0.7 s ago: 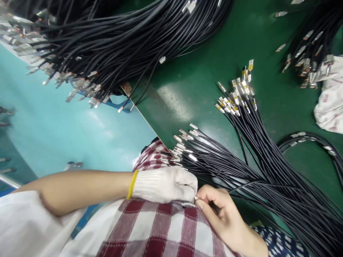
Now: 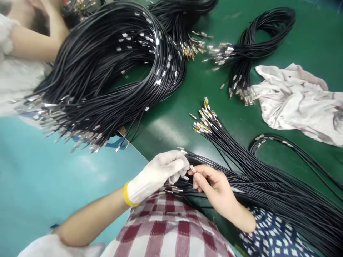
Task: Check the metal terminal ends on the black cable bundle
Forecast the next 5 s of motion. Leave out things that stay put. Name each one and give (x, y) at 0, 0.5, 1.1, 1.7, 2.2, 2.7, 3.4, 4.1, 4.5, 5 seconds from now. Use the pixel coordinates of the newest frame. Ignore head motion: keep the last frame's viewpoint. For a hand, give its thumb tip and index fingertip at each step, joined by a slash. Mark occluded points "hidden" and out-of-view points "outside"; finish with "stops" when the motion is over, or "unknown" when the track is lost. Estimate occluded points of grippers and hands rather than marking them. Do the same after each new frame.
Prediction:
black cable with metal terminal: (193, 169) (207, 144) (194, 139) (194, 139) (194, 139) (194, 139) (194, 139) (194, 139) hidden hidden
left hand: (184, 161)/(185, 170) (184, 152)/(188, 153) (182, 139)/(182, 147) (180, 142)/(179, 150) (180, 140)/(178, 150) (182, 142)/(177, 150) (185, 139)/(179, 149) (186, 141)/(179, 149) (182, 140)/(182, 145) (185, 141)/(186, 147)
right hand: (194, 174)/(189, 178) (214, 145)/(215, 149) (199, 149)/(196, 145) (188, 146)/(188, 156) (186, 145)/(186, 155) (185, 145)/(186, 155) (186, 144)/(190, 153) (186, 143)/(192, 153) (190, 151)/(189, 149) (201, 148)/(200, 149)

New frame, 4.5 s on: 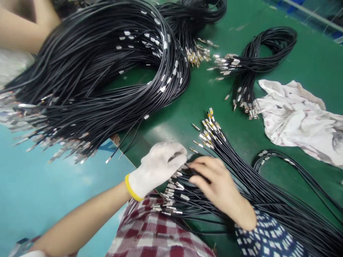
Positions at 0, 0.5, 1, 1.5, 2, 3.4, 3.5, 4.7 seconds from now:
left hand: (184, 155)/(184, 160) (188, 156)/(188, 163) (191, 156)/(187, 167) (191, 155)/(186, 167) (191, 156)/(188, 166) (196, 152)/(194, 163) (197, 152)/(194, 163) (201, 155)/(194, 164)
right hand: (193, 169)/(191, 165) (205, 165)/(203, 166) (198, 162)/(195, 168) (196, 162)/(195, 172) (199, 162)/(200, 173) (201, 162)/(199, 169) (202, 163)/(200, 169) (202, 162)/(202, 171)

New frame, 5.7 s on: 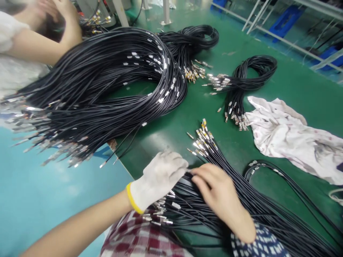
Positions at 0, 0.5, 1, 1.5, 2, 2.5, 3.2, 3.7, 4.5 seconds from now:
black cable with metal terminal: hidden (196, 167) (188, 164) (185, 166) (184, 166) (185, 165) stops
left hand: (184, 167)/(185, 171) (183, 160)/(184, 165) (183, 158)/(180, 169) (181, 159)/(178, 170) (181, 160)/(176, 170) (181, 159)/(177, 169) (186, 159)/(177, 170) (188, 162)/(181, 172) (186, 159)/(179, 169)
right hand: (196, 172)/(192, 170) (205, 171)/(203, 172) (191, 165)/(190, 171) (186, 166)/(188, 177) (186, 166)/(187, 176) (187, 166)/(187, 176) (187, 166)/(188, 176) (188, 165)/(192, 176) (184, 170)/(185, 180)

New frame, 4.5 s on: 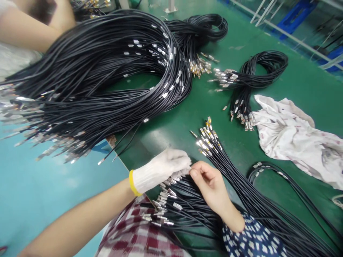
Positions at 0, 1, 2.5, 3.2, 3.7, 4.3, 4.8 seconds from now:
left hand: (190, 160)/(182, 171) (188, 169)/(189, 168) (191, 166)/(188, 178) (200, 172)/(202, 174) (199, 173)/(200, 173) (198, 165)/(199, 168) (196, 167)/(194, 173)
right hand: (188, 172)/(188, 182) (209, 174)/(206, 177) (195, 175)/(193, 185) (200, 175)/(202, 190) (199, 175)/(200, 190) (199, 176)/(195, 183) (197, 173)/(195, 182)

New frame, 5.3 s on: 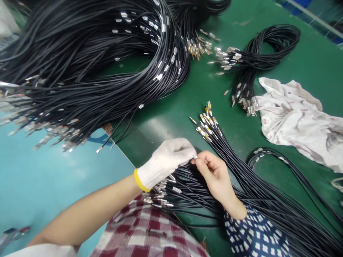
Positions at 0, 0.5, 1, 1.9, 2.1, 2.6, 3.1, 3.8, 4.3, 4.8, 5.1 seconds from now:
black cable with metal terminal: (196, 158) (184, 168) (212, 145) hidden hidden hidden hidden hidden hidden hidden hidden
black cable with metal terminal: hidden hidden hidden (198, 152) (195, 148) (194, 151) (196, 152) (196, 154) (201, 145) (206, 144) (209, 145)
left hand: (194, 152)/(190, 159) (188, 146)/(191, 150) (185, 164)/(182, 166) (190, 144)/(193, 149) (189, 144)/(192, 148) (190, 144)/(193, 152) (193, 147)/(191, 155) (192, 149)/(191, 157) (197, 139)/(197, 145) (209, 136)/(210, 140) (212, 137)/(215, 143)
right hand: (195, 157)/(196, 168) (190, 165)/(185, 165) (215, 147)/(215, 148) (204, 158)/(204, 155) (198, 151)/(194, 155) (195, 152)/(193, 162) (195, 152)/(194, 164) (195, 153)/(193, 165) (202, 145)/(195, 153) (207, 146)/(201, 154) (209, 146)/(202, 154)

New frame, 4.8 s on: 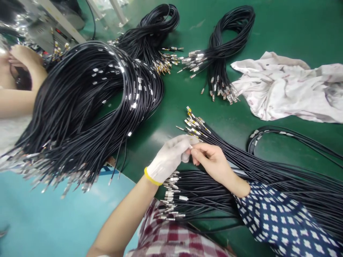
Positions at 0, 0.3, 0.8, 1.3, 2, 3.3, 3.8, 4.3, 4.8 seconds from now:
black cable with metal terminal: (191, 147) (193, 147) (194, 147) (193, 148) (190, 152) (186, 154) (192, 161) (196, 164) (209, 148)
left hand: (190, 140)/(196, 141) (192, 139)/(199, 143) (193, 140)/(200, 144) (194, 141)/(197, 147) (190, 145)/(194, 145) (184, 146)/(186, 155) (185, 150)/(190, 154) (185, 162)/(185, 163) (189, 174)/(187, 178)
right hand: (190, 150)/(189, 158) (192, 149)/(190, 158) (192, 148)/(190, 159) (192, 149)/(190, 160) (188, 152)/(189, 162) (187, 156)/(185, 163) (193, 164)/(187, 160) (202, 166)/(198, 163) (214, 148)/(215, 151)

